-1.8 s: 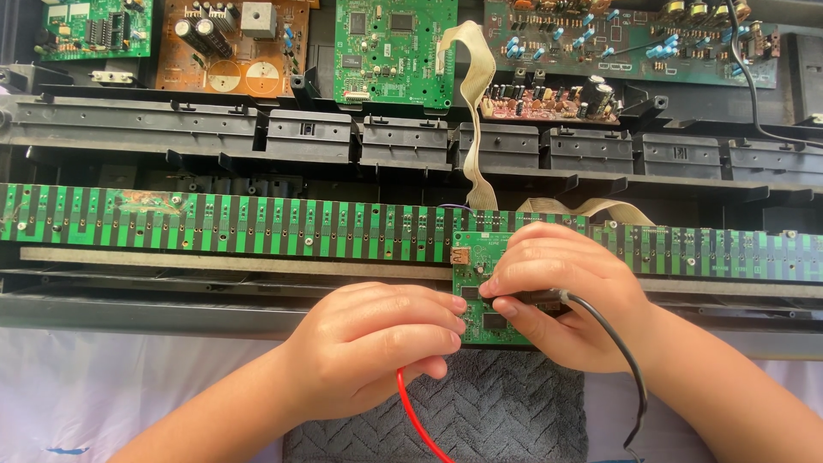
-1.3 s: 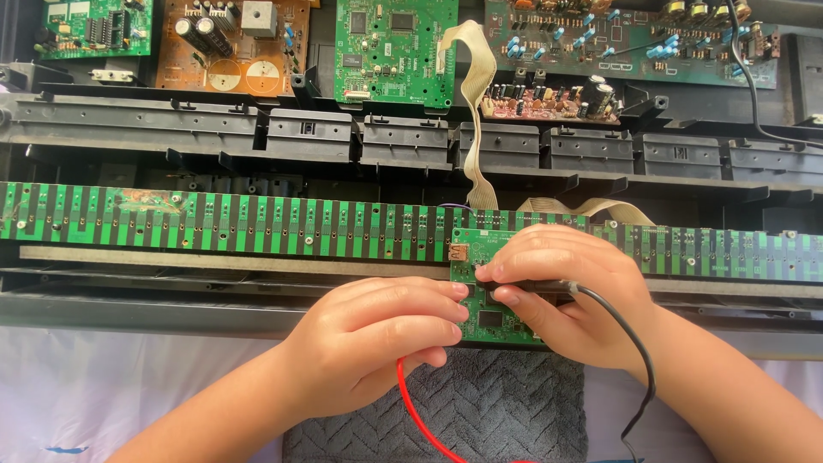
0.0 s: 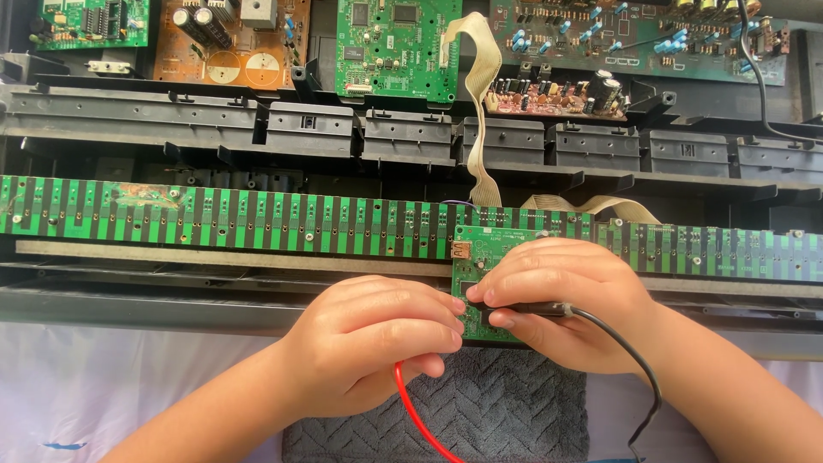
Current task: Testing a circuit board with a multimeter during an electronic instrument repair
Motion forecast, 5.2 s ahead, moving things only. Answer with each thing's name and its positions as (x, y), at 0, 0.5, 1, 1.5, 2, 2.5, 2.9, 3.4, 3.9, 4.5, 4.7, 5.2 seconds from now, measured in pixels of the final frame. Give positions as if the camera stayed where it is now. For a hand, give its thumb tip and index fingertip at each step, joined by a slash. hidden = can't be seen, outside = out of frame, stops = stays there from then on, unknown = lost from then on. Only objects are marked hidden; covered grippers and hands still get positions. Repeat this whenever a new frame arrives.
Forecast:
right hand: (493, 321)/(486, 300) (495, 320)/(483, 297) (497, 317)/(488, 297) (493, 335)/(483, 314) (497, 329)/(490, 311) (496, 333)/(487, 317) (493, 342)/(481, 326) (496, 333)/(487, 317) (495, 325)/(486, 313) (493, 324)/(483, 309) (498, 336)/(487, 319) (496, 324)/(488, 311)

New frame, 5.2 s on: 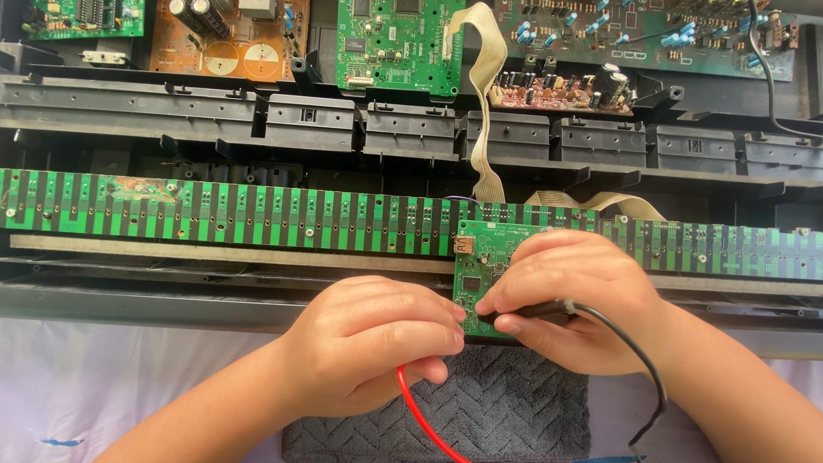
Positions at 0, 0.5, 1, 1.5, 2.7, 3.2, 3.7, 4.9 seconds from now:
right hand: (500, 322)/(492, 309) (502, 341)/(492, 325) (503, 335)/(501, 324) (497, 330)/(493, 317) (501, 335)/(500, 319) (511, 311)/(500, 292) (501, 319)/(494, 307) (503, 323)/(498, 301)

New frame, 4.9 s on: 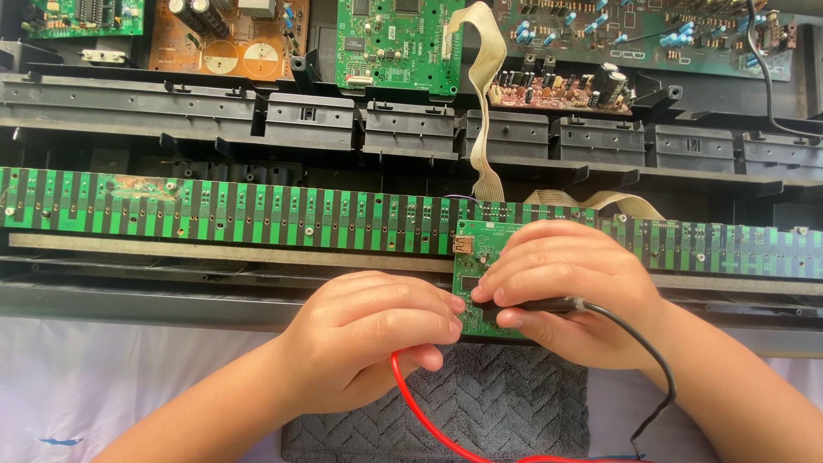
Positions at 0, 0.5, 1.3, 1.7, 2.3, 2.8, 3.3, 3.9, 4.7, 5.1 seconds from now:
red multimeter probe: (396, 356) (398, 359) (397, 362) (399, 361) (399, 361) (398, 362) (384, 414) (449, 356) (517, 343) (508, 275)
black multimeter probe: (535, 305) (535, 298) (536, 300) (536, 286) (531, 299) (539, 279) (551, 282) (570, 255) (614, 327) (628, 304)
left hand: (436, 358)/(448, 335) (440, 358)/(452, 337) (440, 359)/(451, 339) (442, 357)/(453, 337) (442, 359)/(453, 339) (441, 358)/(453, 338) (447, 410)/(454, 379) (468, 385)/(471, 369) (550, 339)/(573, 330) (519, 285)/(542, 257)
right hand: (501, 321)/(497, 299) (499, 308)/(492, 293) (501, 311)/(495, 300) (506, 293)/(496, 291) (501, 317)/(489, 297) (509, 282)/(504, 279) (517, 281)/(521, 279) (542, 255)/(535, 243) (594, 339)/(569, 306) (613, 310)/(588, 281)

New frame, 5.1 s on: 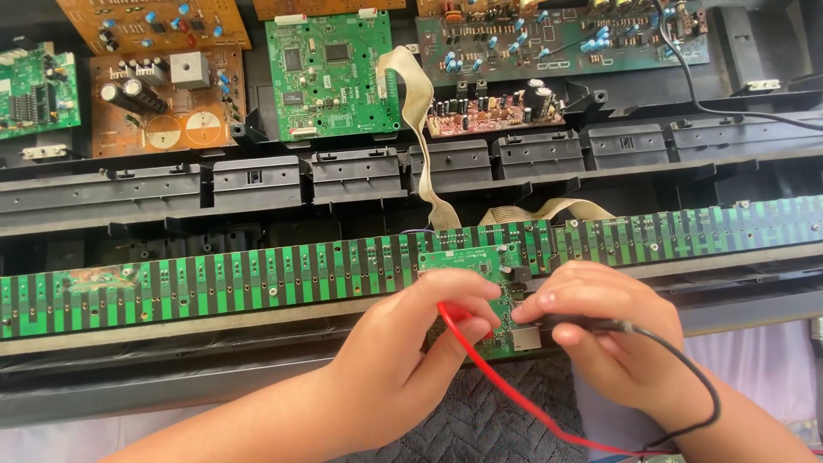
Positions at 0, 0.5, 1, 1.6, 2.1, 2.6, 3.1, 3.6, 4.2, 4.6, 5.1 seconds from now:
red multimeter probe: (460, 315) (468, 317) (461, 324) (460, 334) (459, 333) (459, 331) (470, 348) (473, 353) (472, 360) (470, 362) (477, 374)
black multimeter probe: (579, 323) (586, 310) (581, 301) (584, 314) (582, 314) (588, 318) (600, 313) (594, 335) (596, 317) stops
left hand: (473, 323)/(490, 293) (485, 326)/(500, 310) (487, 328)/(498, 327) (487, 331)/(507, 327) (487, 332)/(508, 329) (487, 329)/(507, 325) (500, 348)/(517, 346) (506, 357)/(525, 351) (501, 353)/(527, 354) (503, 354)/(528, 352) (512, 368)/(531, 367)
right hand: (565, 331)/(539, 305) (572, 314)/(543, 295) (575, 307)/(544, 289) (574, 320)/(537, 298) (572, 321)/(534, 301) (574, 318)/(537, 301) (591, 321)/(551, 300) (583, 342)/(541, 323) (590, 325)/(551, 303) stops

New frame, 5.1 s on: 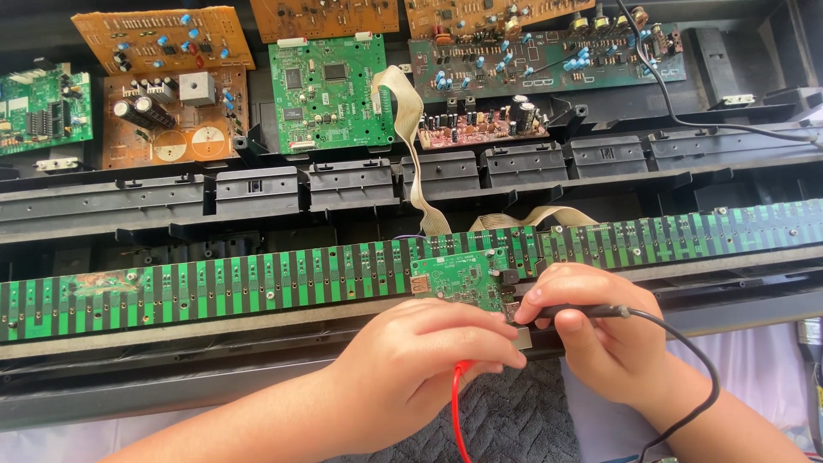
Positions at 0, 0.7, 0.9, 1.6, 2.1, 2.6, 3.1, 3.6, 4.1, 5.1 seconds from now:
red multimeter probe: (463, 367) (456, 349) (455, 348) (458, 344) (456, 338) (456, 333) (447, 332) (429, 308) (401, 266) (424, 308)
black multimeter probe: (576, 311) (561, 323) (563, 317) (569, 322) (576, 308) (572, 311) (572, 307) (568, 299) (568, 278) (528, 265)
left hand: (496, 361)/(514, 358) (484, 340)/(509, 338) (486, 342)/(509, 337) (486, 340)/(509, 335) (486, 336)/(502, 329) (484, 335)/(500, 327) (481, 332)/(490, 331) (455, 309)/(466, 305) (427, 271)/(438, 260) (452, 306)/(457, 297)
right hand: (568, 317)/(535, 299) (550, 328)/(514, 320) (545, 322)/(521, 309) (556, 328)/(522, 311) (559, 310)/(520, 296) (555, 312)/(528, 306) (552, 310)/(533, 304) (555, 300)/(540, 295) (576, 271)/(543, 278) (520, 262)/(506, 266)

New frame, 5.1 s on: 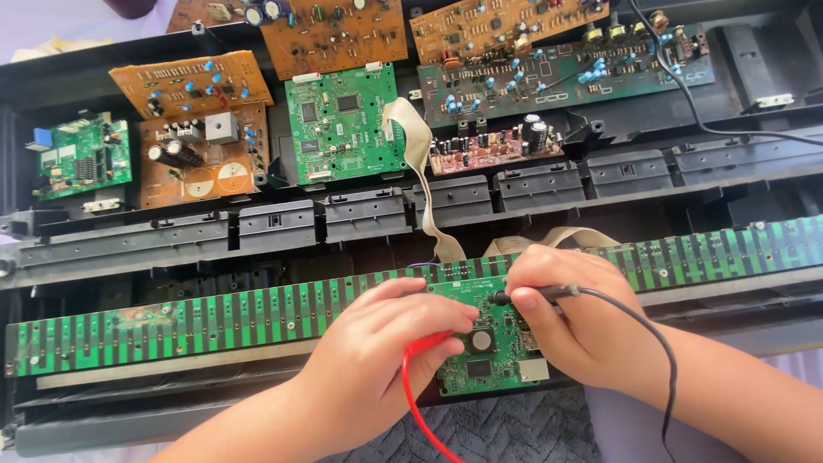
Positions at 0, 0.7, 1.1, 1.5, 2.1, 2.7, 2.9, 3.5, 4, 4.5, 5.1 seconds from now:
black multimeter probe: (536, 295) (539, 299) (539, 304) (539, 308) (536, 271) (538, 310) (538, 310) (537, 304) (529, 338) (532, 300) (536, 261)
right hand: (526, 293)/(516, 294) (528, 296)/(517, 297) (527, 302)/(516, 302) (510, 308)/(512, 305) (513, 270)/(514, 287) (513, 307)/(514, 309) (515, 307)/(513, 309) (507, 303)/(510, 308) (492, 337)/(497, 325) (506, 297)/(507, 305) (519, 255)/(519, 274)

